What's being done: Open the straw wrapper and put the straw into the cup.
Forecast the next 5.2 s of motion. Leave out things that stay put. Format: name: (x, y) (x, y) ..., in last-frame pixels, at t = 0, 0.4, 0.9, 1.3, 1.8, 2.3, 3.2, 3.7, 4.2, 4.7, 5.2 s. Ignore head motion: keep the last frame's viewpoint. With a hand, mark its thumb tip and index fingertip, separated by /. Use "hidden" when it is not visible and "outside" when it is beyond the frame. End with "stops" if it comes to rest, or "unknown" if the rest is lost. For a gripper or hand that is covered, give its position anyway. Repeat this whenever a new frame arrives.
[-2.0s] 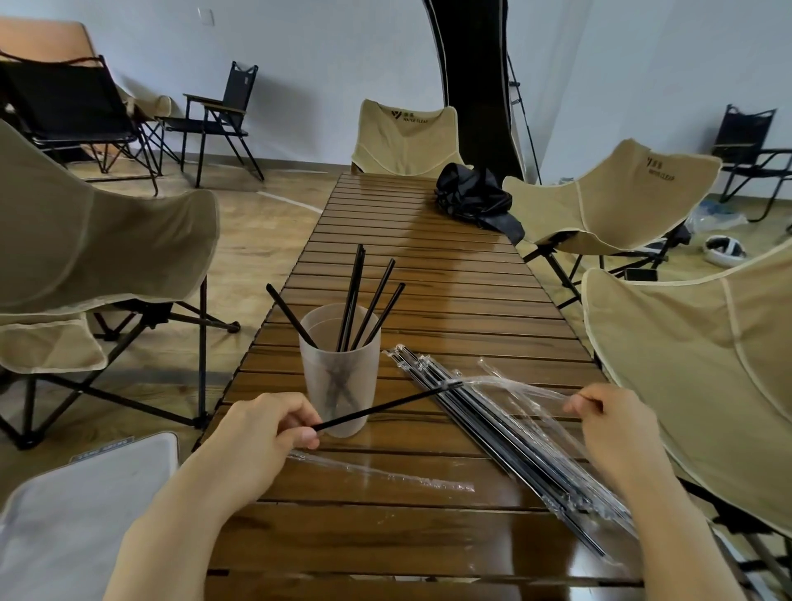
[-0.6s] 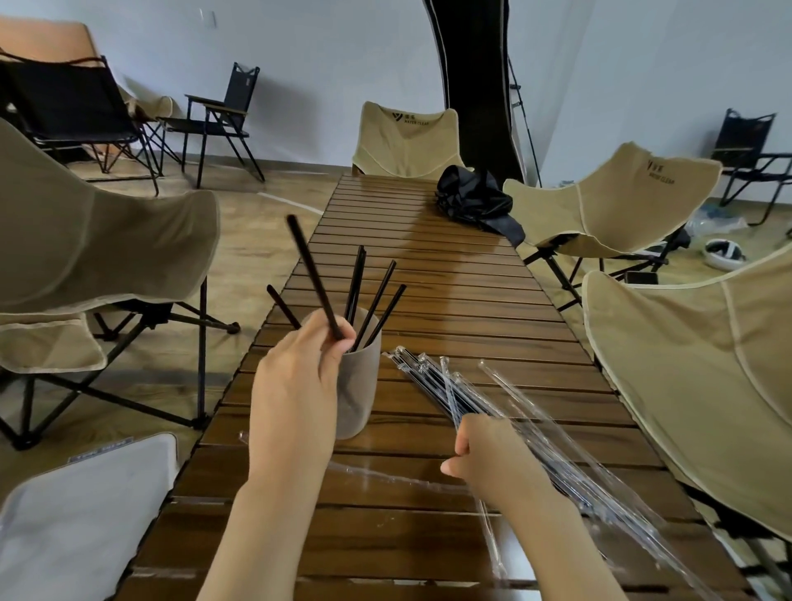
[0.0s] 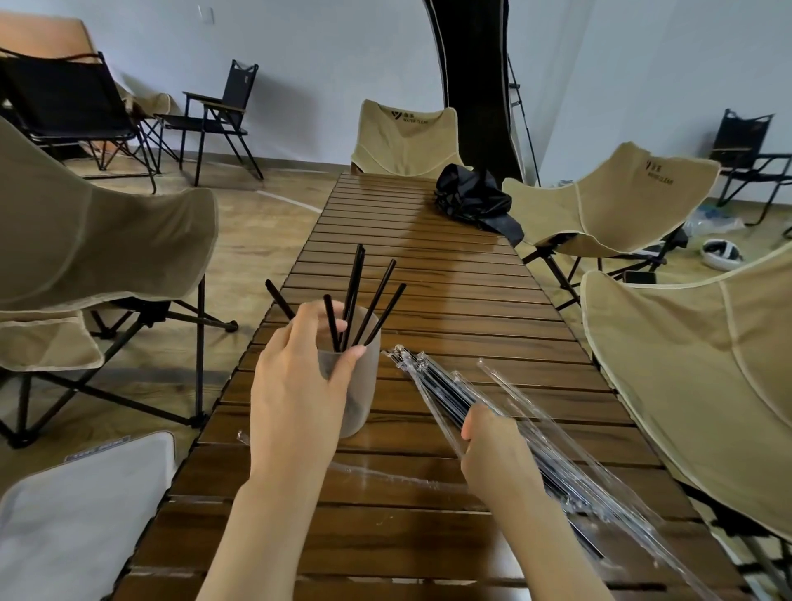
black straw: (335, 341) (344, 340) (354, 340) stops
clear straw wrapper: (452, 436) (423, 496) stops
black straw: hidden hidden (477, 445) (483, 422) (510, 393) (463, 404) (454, 416) (450, 417) (454, 426) (451, 425) (436, 425)
clear straw wrapper: hidden hidden (477, 445) (483, 422) (510, 393) (463, 404) (454, 416) (450, 417) (454, 426) stops
left hand: (362, 349)/(334, 306) (380, 336)/(362, 310) (446, 413)/(462, 408) (440, 424)/(456, 379) (432, 411)/(434, 352) (402, 397)/(405, 417) (398, 410)/(404, 421) (383, 411)/(389, 424) (398, 425)/(407, 438) (406, 411)/(415, 426) (374, 419)/(386, 430)
right hand: (483, 445)/(467, 427) (442, 447)/(435, 441) (476, 449)/(482, 449) (510, 430)/(497, 428) (584, 391)/(564, 393) (529, 402)/(522, 410) (520, 413)/(508, 403) (515, 414)/(504, 415) (511, 419)/(498, 418) (500, 444)/(491, 441) (509, 427)/(495, 428)

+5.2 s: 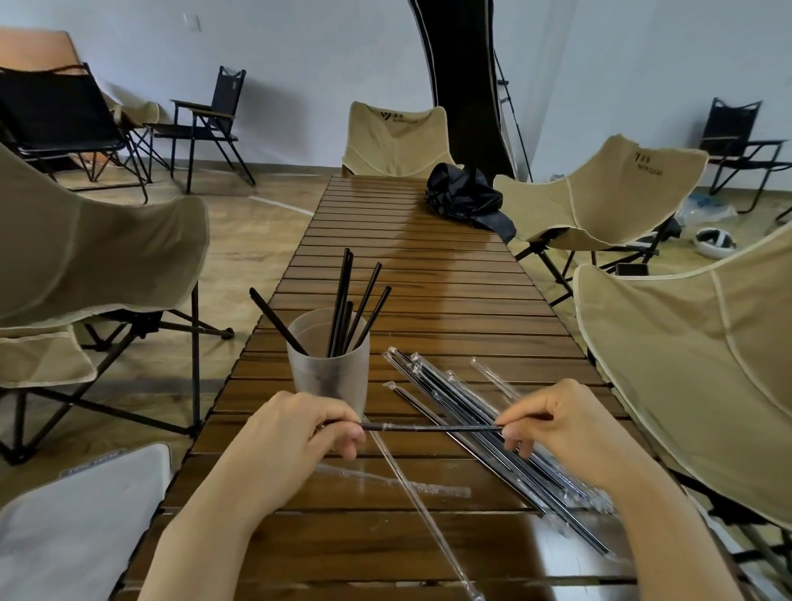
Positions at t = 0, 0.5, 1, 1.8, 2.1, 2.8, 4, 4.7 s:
black straw: (427, 427) (432, 433) (432, 426) (394, 419) (393, 426) (378, 421) (377, 376) (394, 334)
clear straw wrapper: (445, 427) (443, 432) (460, 424) (473, 419) (459, 423) (520, 412) (519, 472) (519, 472)
left hand: (364, 424)/(377, 434) (384, 435)/(392, 451) (373, 429)/(382, 444) (312, 419)/(326, 419) (333, 429)/(345, 430) (321, 418)/(330, 442) (338, 393)/(353, 413) (309, 361)/(318, 336)
right hand: (501, 426)/(487, 428) (492, 423)/(479, 430) (507, 420)/(498, 428) (543, 426)/(539, 428) (477, 422)/(467, 429) (543, 412)/(538, 426) (462, 372)/(470, 332) (511, 310)/(501, 299)

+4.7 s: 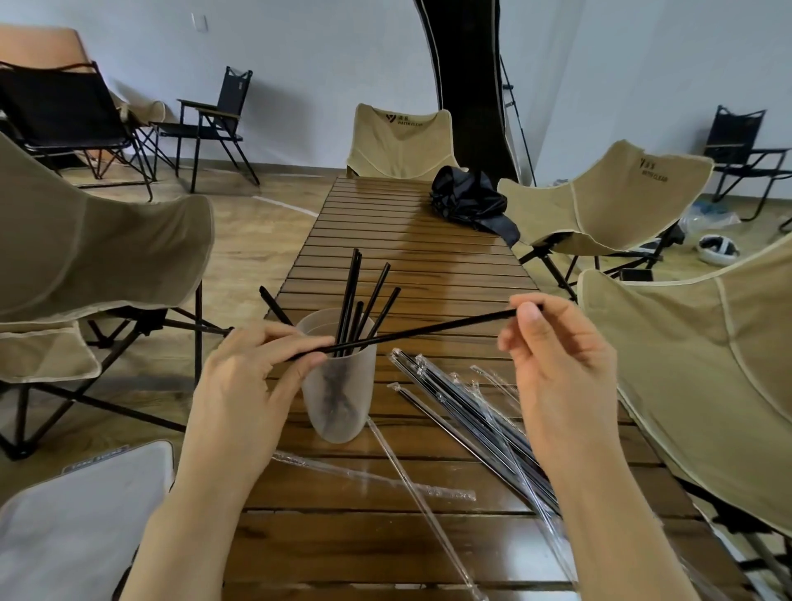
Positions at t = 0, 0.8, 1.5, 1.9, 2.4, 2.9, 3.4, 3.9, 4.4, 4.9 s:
black straw: (402, 335) (363, 344) stops
black straw: hidden hidden (476, 436) (470, 371) (433, 439) (425, 431) (432, 418) (421, 419) (427, 419) (431, 441)
clear straw wrapper: hidden hidden (476, 436) (470, 371) (433, 439) (425, 431) (432, 418) (421, 419) (427, 419) (427, 442)
left hand: (317, 360)/(327, 336) (309, 369)/(305, 352) (369, 384)/(365, 373) (431, 411)/(440, 404) (391, 427)/(407, 434) (367, 422)/(346, 463) (381, 414)/(375, 453) (334, 417)/(338, 451) (342, 423)/(339, 464) (365, 446)/(362, 487)
right hand: (521, 312)/(510, 301) (395, 382)/(394, 316) (469, 434)/(473, 447) (476, 387)/(474, 388) (460, 444)/(457, 426) (480, 422)/(484, 440) (480, 412)/(472, 421) (504, 410)/(494, 421) (510, 416)/(498, 410) (503, 415)/(490, 409)

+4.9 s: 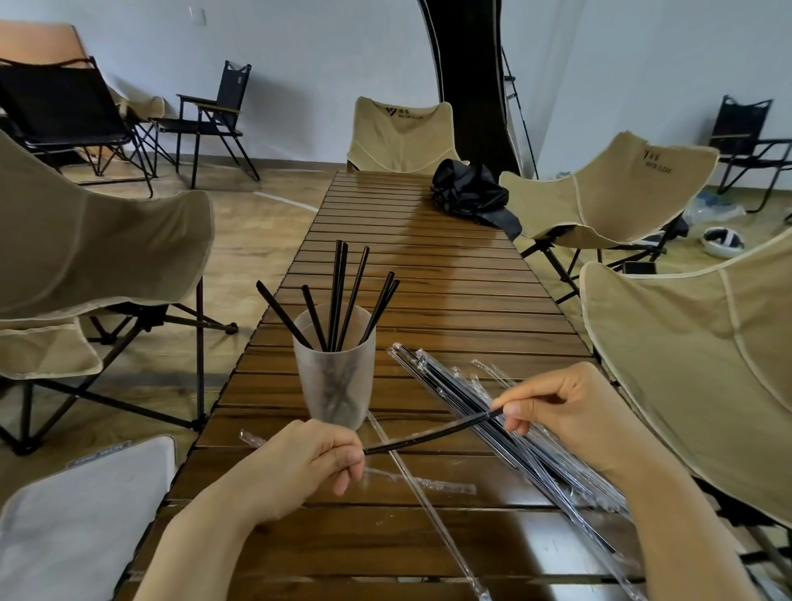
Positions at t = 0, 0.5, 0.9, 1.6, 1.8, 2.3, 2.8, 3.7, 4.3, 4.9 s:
black straw: (431, 435) (424, 439) (409, 429) (414, 436) (403, 415) (401, 425) (404, 428) (443, 423) (427, 431) (521, 366)
clear straw wrapper: (427, 436) (416, 439) (390, 430) (396, 436) (382, 413) (378, 425) (374, 429) (313, 444) (303, 451) (342, 459)
left hand: (365, 440)/(362, 481) (367, 438)/(366, 476) (347, 423)/(351, 459) (360, 432)/(361, 470) (339, 409)/(346, 442) (340, 420)/(344, 455) (334, 418)/(341, 452) (339, 454)/(347, 429) (369, 434)/(368, 462) (368, 454)/(383, 451)
right hand: (504, 409)/(490, 403) (486, 425)/(475, 423) (478, 426)/(467, 422) (472, 430)/(456, 429) (457, 441)/(445, 407) (465, 418)/(452, 421) (468, 432)/(455, 423) (529, 417)/(516, 425) (492, 432)/(483, 447) (547, 388)/(544, 392)

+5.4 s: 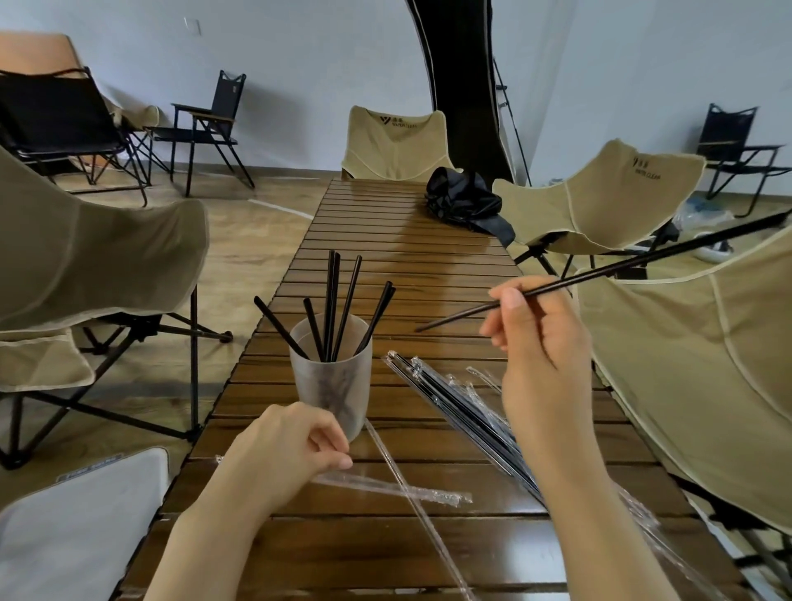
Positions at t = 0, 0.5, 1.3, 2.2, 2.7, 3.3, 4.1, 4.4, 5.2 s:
black straw: (569, 281) (304, 347) stops
black straw: hidden hidden (479, 443) (448, 441) (434, 439) (418, 429) (410, 454) (418, 426) (404, 439)
clear straw wrapper: hidden hidden (479, 443) (448, 441) (434, 439) (418, 429) (407, 456) (405, 428) (392, 441)
left hand: (357, 459)/(351, 455) (330, 448)/(320, 448) (348, 461)/(347, 456) (399, 449)/(410, 439) (367, 433)/(357, 471) (347, 422)/(349, 457) (372, 453)/(368, 491) (355, 425)/(358, 459) (351, 437)/(351, 472)
right hand: (505, 289)/(484, 295) (347, 352)/(357, 310) (480, 449)/(478, 429) (518, 444)/(505, 442) (506, 438)/(497, 444) (483, 432)/(473, 433) (455, 438)/(447, 447) (473, 422)/(463, 429) (457, 433)/(471, 472)

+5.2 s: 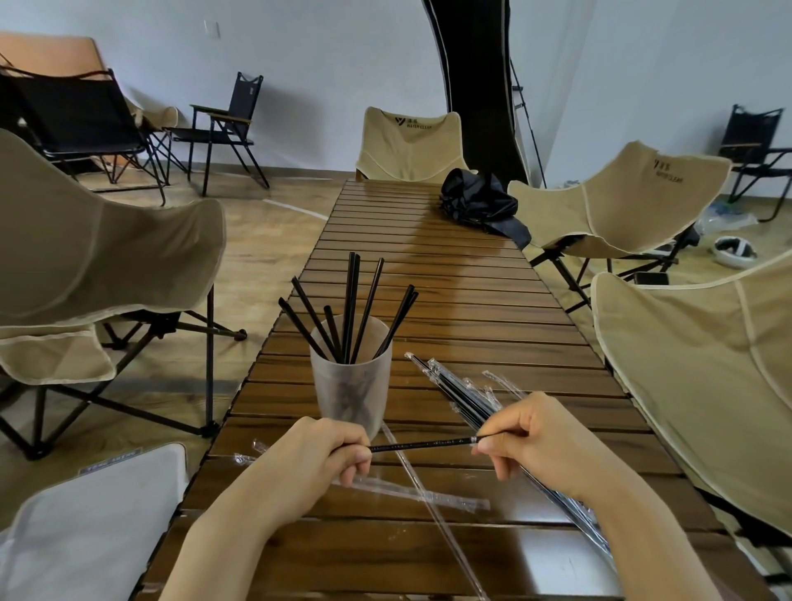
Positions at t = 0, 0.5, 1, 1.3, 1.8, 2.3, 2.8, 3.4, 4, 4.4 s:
black straw: (423, 444) (413, 459) (413, 442) (413, 449) (410, 441) (423, 449) (463, 447) (443, 449) (533, 406) (538, 346)
clear straw wrapper: (411, 445) (400, 459) (388, 445) (390, 451) (379, 444) (383, 450) (363, 448) (368, 453) (360, 427) (385, 486)
left hand: (370, 439)/(370, 475) (374, 444)/(371, 474) (359, 443)/(361, 474) (364, 444)/(362, 481) (363, 439)/(369, 467) (364, 448)/(366, 487) (329, 441)/(335, 467) (353, 452)/(360, 472) (327, 435)/(335, 452) (353, 463)/(371, 449)
right hand: (477, 438)/(491, 479) (449, 461)/(468, 496) (472, 438)/(463, 446) (465, 441)/(458, 459) (460, 445)/(440, 429) (497, 448)/(487, 463) (533, 451)/(527, 465) (497, 451)/(499, 471) (579, 415)/(569, 425) (558, 381)/(546, 361)

